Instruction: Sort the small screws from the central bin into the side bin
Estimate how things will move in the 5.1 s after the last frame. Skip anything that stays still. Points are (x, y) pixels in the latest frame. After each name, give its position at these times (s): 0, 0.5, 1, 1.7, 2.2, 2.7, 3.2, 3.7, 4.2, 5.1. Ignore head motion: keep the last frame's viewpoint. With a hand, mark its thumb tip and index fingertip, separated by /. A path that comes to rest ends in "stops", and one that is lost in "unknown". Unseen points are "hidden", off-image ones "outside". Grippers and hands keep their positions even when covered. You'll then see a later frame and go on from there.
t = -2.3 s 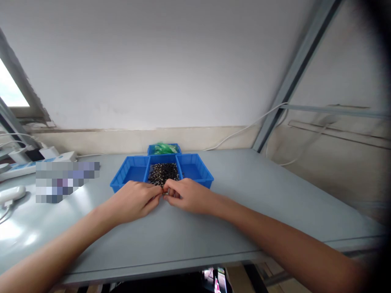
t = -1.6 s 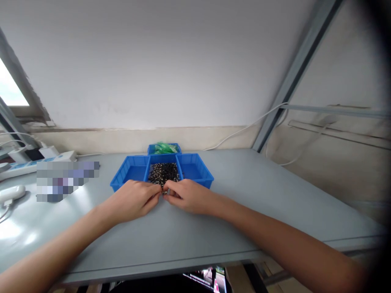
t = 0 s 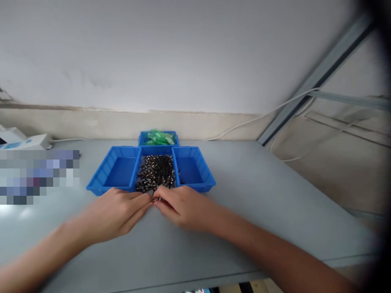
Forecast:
small dark metal screw: (155, 199) (154, 201) (156, 204) (151, 206) (154, 203) (152, 200) stops
right hand: (157, 204)/(161, 206) (156, 205)/(159, 209) (159, 206)/(160, 211) (150, 213)/(157, 215) (155, 210)/(162, 213) (153, 206)/(160, 211) (155, 206)/(161, 208) stops

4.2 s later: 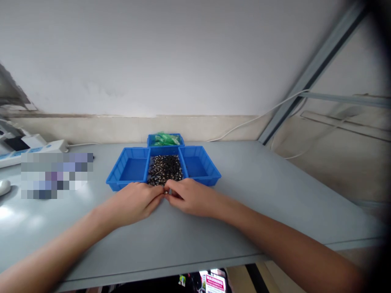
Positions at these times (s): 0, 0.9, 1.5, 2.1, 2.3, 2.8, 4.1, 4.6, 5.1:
left hand: (162, 197)/(158, 203) (161, 197)/(160, 203) (162, 197)/(158, 201) (164, 196)/(158, 200) (162, 195)/(159, 198) (164, 190)/(161, 190) (164, 194)/(159, 196) (163, 193)/(162, 191) (162, 194)/(162, 193)

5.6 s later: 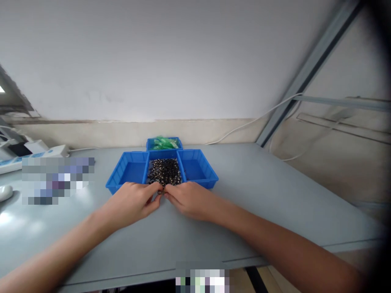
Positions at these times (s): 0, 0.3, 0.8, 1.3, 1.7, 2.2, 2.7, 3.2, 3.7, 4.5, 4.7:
small dark metal screw: (161, 192) (161, 193) (161, 194) (161, 195) (162, 197) (161, 195) (162, 197) stops
left hand: (159, 197)/(158, 196) (159, 196)/(157, 197) (160, 198)/(158, 198) (159, 199)/(157, 200) (160, 201)/(157, 203) (158, 198)/(156, 199) (160, 200)/(156, 204) stops

